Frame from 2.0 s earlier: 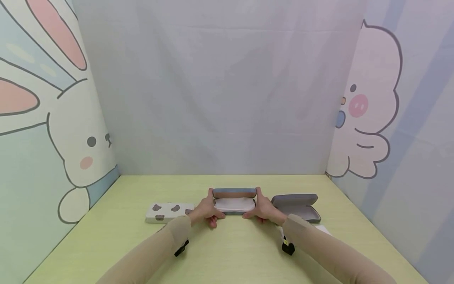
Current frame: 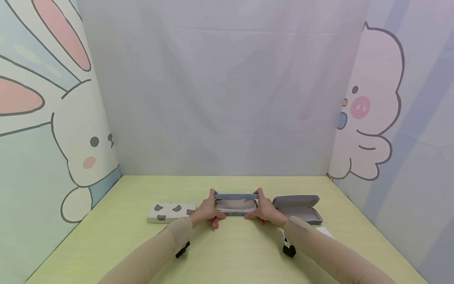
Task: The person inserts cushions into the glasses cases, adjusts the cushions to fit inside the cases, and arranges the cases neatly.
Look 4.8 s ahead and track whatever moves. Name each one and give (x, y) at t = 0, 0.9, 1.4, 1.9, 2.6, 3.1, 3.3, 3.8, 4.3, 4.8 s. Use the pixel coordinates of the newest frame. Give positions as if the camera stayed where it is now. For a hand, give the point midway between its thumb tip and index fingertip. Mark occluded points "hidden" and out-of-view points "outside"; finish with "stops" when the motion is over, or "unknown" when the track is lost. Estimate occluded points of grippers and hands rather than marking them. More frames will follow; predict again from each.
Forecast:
left hand: (222, 209) (222, 208) (222, 208) (238, 198) (273, 231) (285, 238) (286, 239) (288, 239) stops
right hand: (249, 208) (249, 209) (251, 206) (276, 188) (326, 217) (335, 231) (335, 234) (331, 236) stops

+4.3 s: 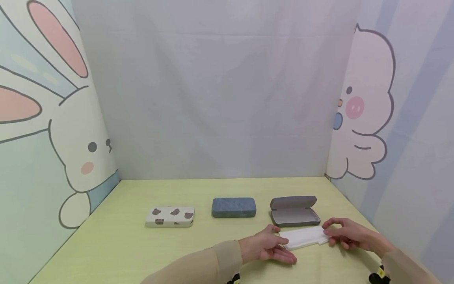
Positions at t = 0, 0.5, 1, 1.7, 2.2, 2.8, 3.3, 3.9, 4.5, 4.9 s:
white folded cushion: (304, 237) (304, 236) (305, 237) (304, 233) (301, 225) (297, 217) stops
left hand: (287, 240) (287, 240) (289, 245) (289, 240) (287, 229) (285, 221) (282, 217) (281, 216) (280, 219) (276, 222)
right hand: (329, 235) (328, 237) (328, 240) (329, 238) (326, 229) (321, 220) (317, 218) stops

